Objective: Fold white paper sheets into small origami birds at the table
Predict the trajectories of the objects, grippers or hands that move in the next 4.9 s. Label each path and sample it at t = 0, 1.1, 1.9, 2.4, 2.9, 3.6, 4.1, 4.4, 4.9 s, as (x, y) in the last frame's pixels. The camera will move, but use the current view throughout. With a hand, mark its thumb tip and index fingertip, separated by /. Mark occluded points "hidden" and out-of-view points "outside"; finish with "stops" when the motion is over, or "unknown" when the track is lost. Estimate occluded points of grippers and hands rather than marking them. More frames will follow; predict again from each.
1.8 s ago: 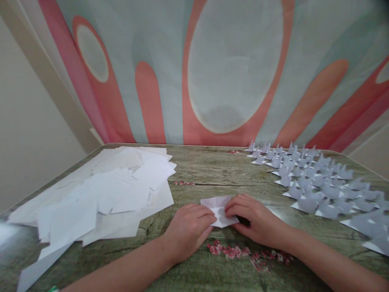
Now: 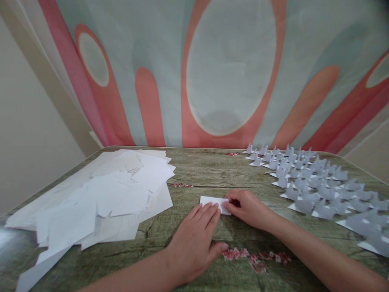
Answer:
left hand: (228, 248)/(224, 213) (225, 245)/(224, 213) (222, 243)/(221, 211) (222, 243)/(221, 211) (220, 236)/(217, 208) (219, 239)/(216, 208) (220, 241)/(216, 207) (220, 240)/(216, 208) (218, 244)/(218, 214)
right hand: (226, 203)/(228, 210) (225, 205)/(221, 203) (226, 205)/(225, 203) (227, 207)/(222, 208) (225, 220)/(216, 212) (223, 225)/(216, 214) (237, 230)/(232, 226) (236, 219)/(229, 215) (229, 222)/(220, 213)

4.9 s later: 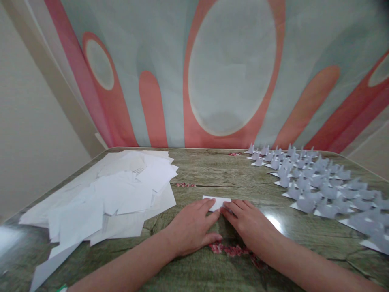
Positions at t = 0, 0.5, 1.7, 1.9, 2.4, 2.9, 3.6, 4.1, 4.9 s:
folded white origami paper: (217, 204) (217, 205) (221, 209) (225, 208) (237, 212) (237, 218) (237, 219) stops
left hand: (221, 241)/(220, 213) (220, 237)/(214, 213) (209, 216)/(213, 205) (218, 208)/(212, 194) (234, 217)/(232, 202) (236, 218)/(234, 205) (238, 218)/(235, 206) (240, 223)/(237, 207) (240, 225)/(241, 212)
right hand: (231, 220)/(222, 212) (230, 220)/(223, 211) (229, 214)/(229, 211) (232, 208)/(237, 213) (242, 225)/(245, 229) (254, 214)/(253, 197) (255, 219)/(252, 202) (255, 219)/(254, 205) (251, 219)/(248, 212)

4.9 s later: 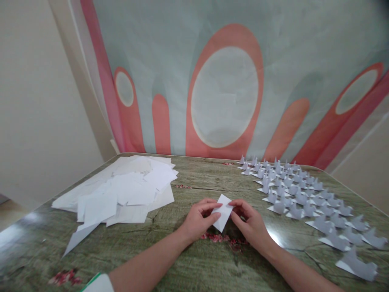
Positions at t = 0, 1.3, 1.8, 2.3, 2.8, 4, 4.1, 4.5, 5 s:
left hand: (221, 215)/(223, 206) (218, 210)/(219, 200) (219, 212)/(219, 201) (219, 213)/(222, 206) (220, 215)/(220, 209) (220, 209)/(221, 207) (219, 208)/(221, 207) (214, 201)/(221, 210) (223, 218)/(223, 208)

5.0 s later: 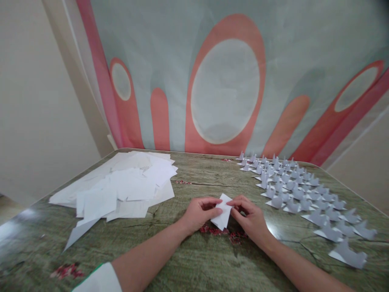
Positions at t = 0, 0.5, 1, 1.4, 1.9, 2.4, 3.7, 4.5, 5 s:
left hand: (223, 213)/(223, 203) (225, 215)/(224, 207) (225, 213)/(225, 205) (224, 213)/(224, 209) (222, 207)/(222, 209) (221, 206)/(220, 207) (224, 207)/(221, 206) (222, 208)/(219, 210) (225, 211)/(224, 202)
right hand: (231, 209)/(227, 206) (231, 211)/(227, 208) (231, 210)/(226, 206) (230, 209)/(224, 207) (230, 211)/(228, 214) (230, 209)/(231, 215) (230, 210)/(232, 215) (229, 209)/(229, 213) (231, 208)/(230, 211)

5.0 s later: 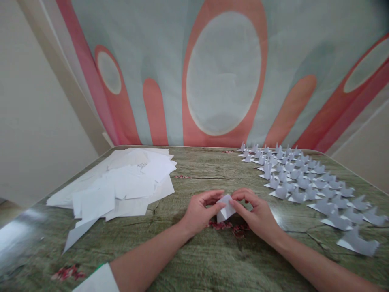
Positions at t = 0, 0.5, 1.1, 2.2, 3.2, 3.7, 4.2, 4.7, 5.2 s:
folded white origami paper: (226, 208) (225, 201) (231, 203) (227, 206) stops
left hand: (226, 206)/(225, 195) (221, 200)/(222, 197) (224, 205)/(230, 202) (224, 204)/(228, 202) (223, 201)/(223, 202) (228, 211)/(230, 206) (224, 205)/(227, 205) stops

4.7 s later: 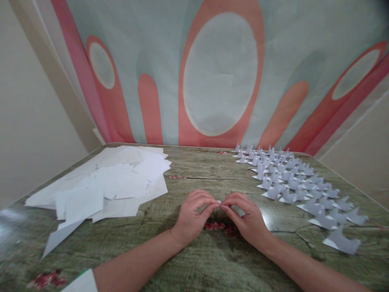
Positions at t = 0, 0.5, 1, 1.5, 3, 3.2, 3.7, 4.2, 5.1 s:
folded white origami paper: (220, 204) (220, 204) (221, 206) (220, 206) (217, 206) (216, 206) (219, 195) (219, 199) (216, 208)
left hand: (218, 206)/(220, 207) (218, 207)/(220, 207) (223, 212)/(219, 210) (221, 210)/(220, 209) (214, 201)/(214, 208) (213, 200)/(214, 207) (216, 207)/(214, 190) (214, 207)/(217, 195) (208, 208)/(218, 200)
right hand: (224, 208)/(222, 208) (223, 207)/(222, 208) (225, 208)/(226, 211) (225, 208)/(226, 211) (225, 203)/(228, 213) (224, 203)/(228, 215) (228, 197)/(227, 200) (224, 202)/(223, 204) (224, 203)/(221, 207)

